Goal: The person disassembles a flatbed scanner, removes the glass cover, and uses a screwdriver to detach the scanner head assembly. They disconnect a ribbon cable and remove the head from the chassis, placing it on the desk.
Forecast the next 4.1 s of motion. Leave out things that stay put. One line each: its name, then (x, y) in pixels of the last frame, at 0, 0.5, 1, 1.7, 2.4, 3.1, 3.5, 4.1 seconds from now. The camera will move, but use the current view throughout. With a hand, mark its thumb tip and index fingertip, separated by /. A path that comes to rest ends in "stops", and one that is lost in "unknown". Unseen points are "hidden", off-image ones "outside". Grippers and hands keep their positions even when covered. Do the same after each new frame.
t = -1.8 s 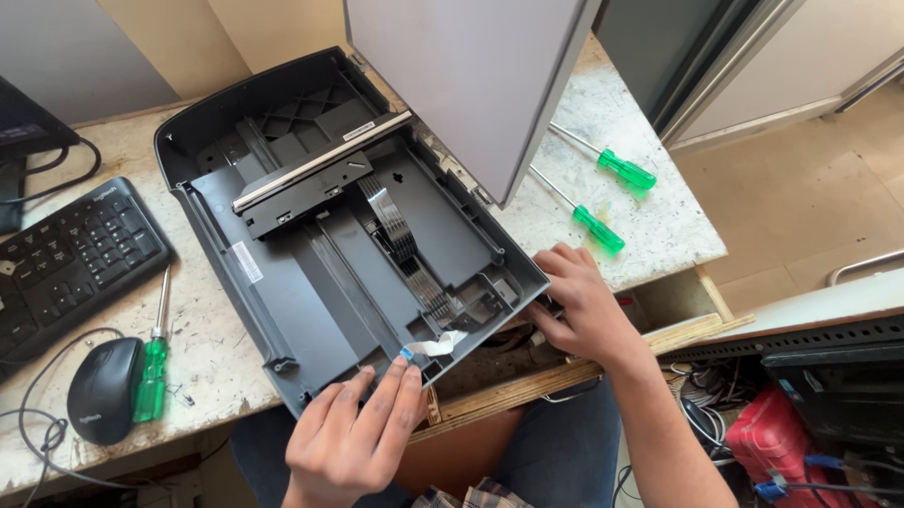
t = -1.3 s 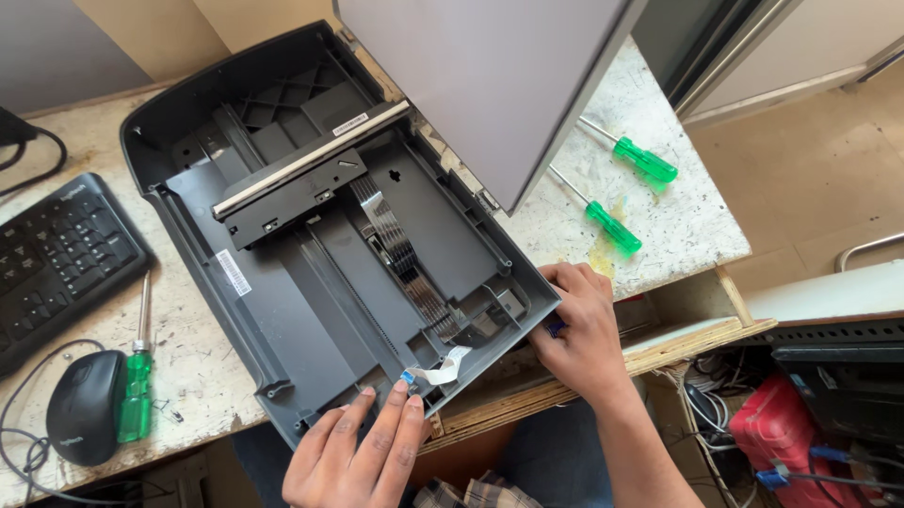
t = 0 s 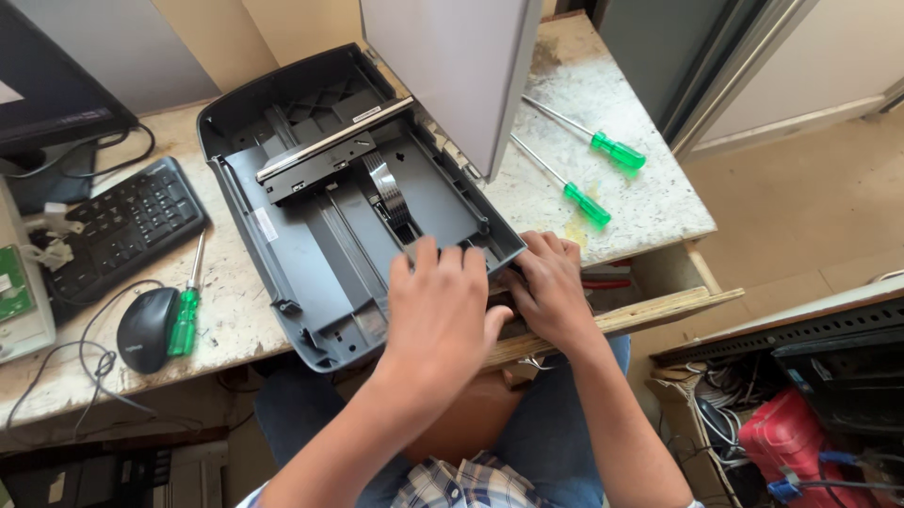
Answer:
flat ribbon cable: (400, 226) (403, 237) (403, 241) (403, 246) stops
left hand: (500, 315)/(466, 279) (470, 306)/(473, 283) (458, 320)/(469, 293) (459, 277)/(447, 288) (457, 287)/(445, 295) (461, 287)/(448, 298) (456, 289)/(443, 302) (462, 291)/(450, 296)
right hand: (505, 277)/(502, 253) (505, 288)/(502, 262) (504, 293)/(505, 269) (513, 294)/(500, 263) (524, 297)/(506, 260) (522, 283)/(503, 254) (525, 282)/(507, 260) (520, 297)/(509, 268)

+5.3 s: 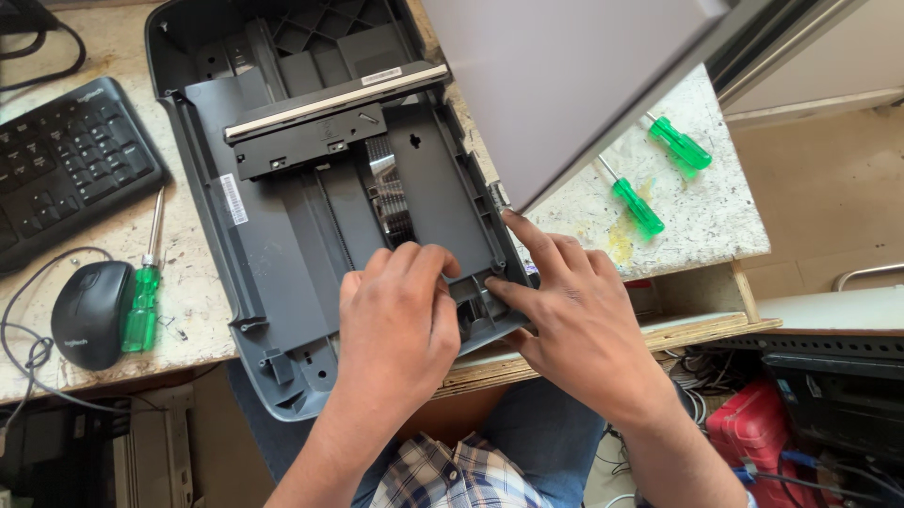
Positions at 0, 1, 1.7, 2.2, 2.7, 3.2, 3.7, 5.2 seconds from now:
open flatbed scanner: (343, 198) (339, 193) (339, 189) (342, 184) (339, 186) (350, 182) stops
long green-handled screwdriver: (621, 186) (621, 186) (621, 186) (621, 186) (621, 186) (621, 186) (621, 186) (782, 239)
flat ribbon cable: (398, 230) (400, 233) (401, 228) (400, 235) (402, 237) (406, 234) (403, 237) (417, 242)
left hand: (438, 295)/(447, 280) (513, 355)/(477, 274) (487, 345)/(483, 278) (492, 341)/(483, 261) (493, 342)/(497, 265) (508, 334)/(497, 264) (496, 326)/(511, 276) (474, 343)/(452, 270)
right hand: (524, 339)/(493, 283) (517, 341)/(514, 295) (518, 329)/(526, 276) (557, 293)/(582, 257) (523, 310)/(537, 276) (527, 313)/(550, 278) (532, 305)/(559, 278) (822, 247)/(828, 237)

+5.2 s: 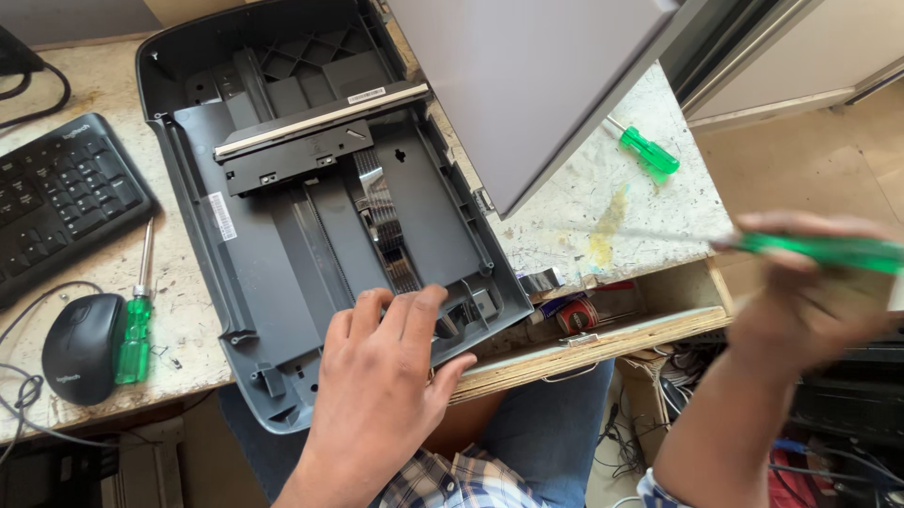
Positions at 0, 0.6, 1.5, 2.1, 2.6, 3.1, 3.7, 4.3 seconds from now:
long green-handled screwdriver: (746, 243) (674, 233) (536, 258) (572, 258) (670, 232) (685, 241) (676, 264) (673, 251)
left hand: (462, 364)/(435, 294) (467, 360)/(459, 283) (465, 360)/(459, 284) (474, 350)/(461, 287) (466, 359)/(460, 286) (471, 350)/(463, 281) (462, 354)/(463, 285) (463, 354)/(461, 283)
right hand: (783, 249)/(789, 239) (718, 224)/(748, 192) (513, 286)/(499, 249) (550, 271)/(560, 230) (638, 214)/(729, 197) (656, 219)/(723, 216) (658, 260)/(735, 248) (649, 239)/(724, 239)

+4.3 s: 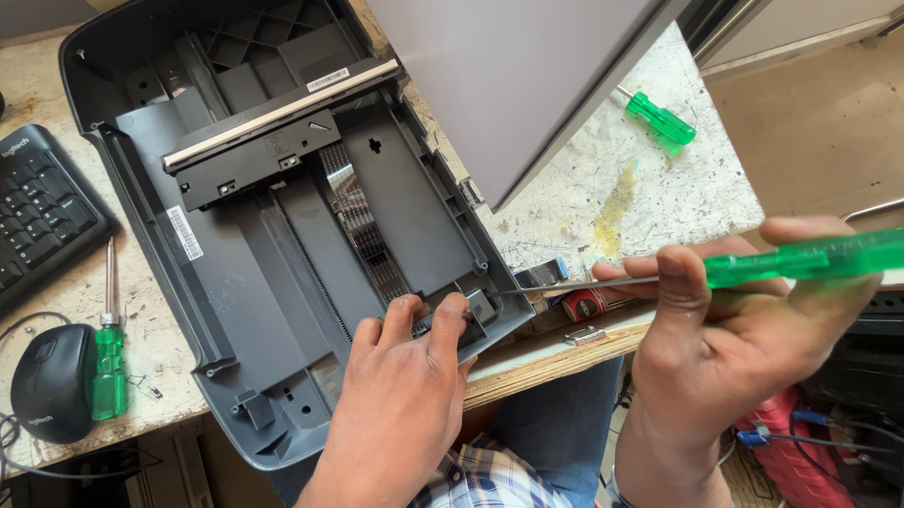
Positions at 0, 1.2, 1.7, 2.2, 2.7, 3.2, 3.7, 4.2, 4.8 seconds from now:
long green-handled screwdriver: (703, 274) (702, 246) (716, 286) (717, 295) (714, 247) (710, 254) (706, 228) (711, 226) (698, 262)
left hand: (462, 368)/(457, 291) (456, 366)/(461, 293) (453, 366)/(468, 310) (447, 385)/(465, 339) (451, 378)/(469, 337) (450, 371)/(468, 337) (451, 373)/(470, 331) stops
right hand: (670, 248)/(763, 248) (677, 222)/(761, 206) (688, 262)/(768, 249) (698, 253)/(677, 287) (706, 228)/(753, 206) (695, 238)/(763, 215) (682, 180)/(726, 182) (717, 178)/(712, 174) (808, 303)/(702, 232)

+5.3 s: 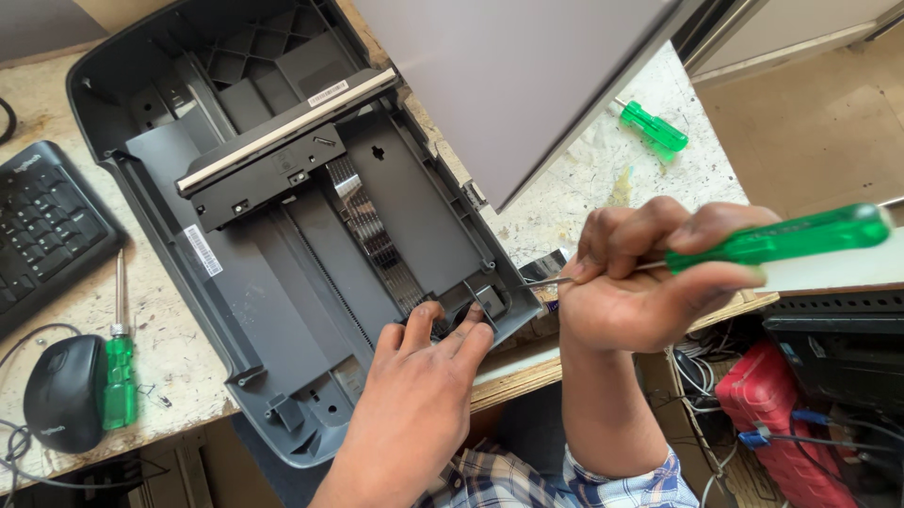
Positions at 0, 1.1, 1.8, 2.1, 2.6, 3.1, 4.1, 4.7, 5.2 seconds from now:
long green-handled screwdriver: (675, 261) (682, 203) (684, 220) (672, 212) (683, 333) (649, 461) (588, 460) (823, 356) (706, 284)
right hand: (775, 278)/(690, 229) (776, 198)/(675, 191) (774, 225)/(682, 210) (775, 206)/(674, 198) (762, 368)/(678, 310) outside/(634, 432) (517, 406)/(560, 419) outside/(850, 328) (803, 319)/(714, 262)

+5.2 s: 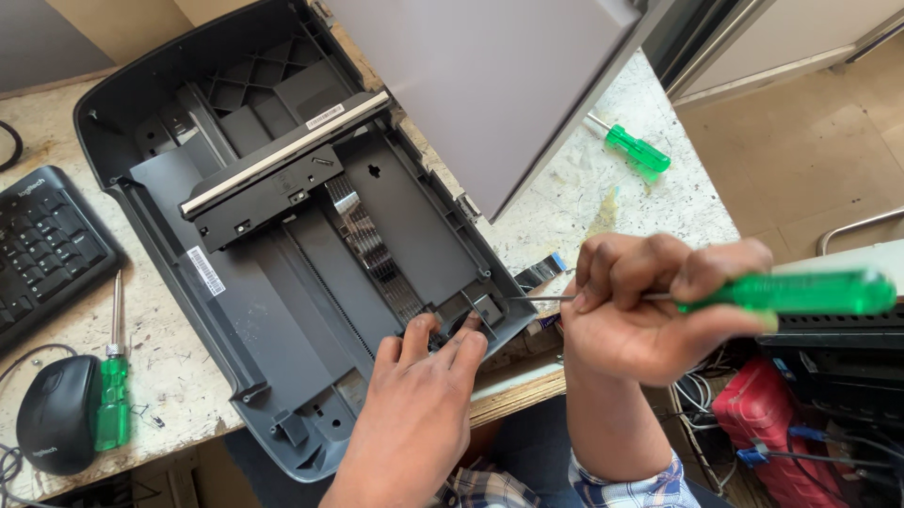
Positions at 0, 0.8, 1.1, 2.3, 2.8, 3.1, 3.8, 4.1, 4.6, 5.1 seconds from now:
long green-handled screwdriver: (684, 296) (676, 242) (681, 276) (625, 134) (610, 148) (617, 150) (638, 138) (628, 143) (624, 153) (723, 214)
left hand: (459, 382)/(469, 350) (457, 380)/(469, 349) (461, 379)/(474, 350) (482, 378)/(446, 293) (479, 390)/(460, 307) (497, 391)/(456, 307) (504, 387)/(464, 329) (508, 391)/(456, 308) (507, 398)/(453, 303) (506, 392)/(446, 292)
right hand: (772, 327)/(691, 276) (761, 249)/(675, 228) (768, 294)/(683, 257) (638, 99)/(637, 87) (626, 99)/(610, 127) (643, 99)/(626, 126) (661, 93)/(643, 103) (659, 94)/(626, 120) (656, 96)/(627, 131) (845, 139)/(787, 125)

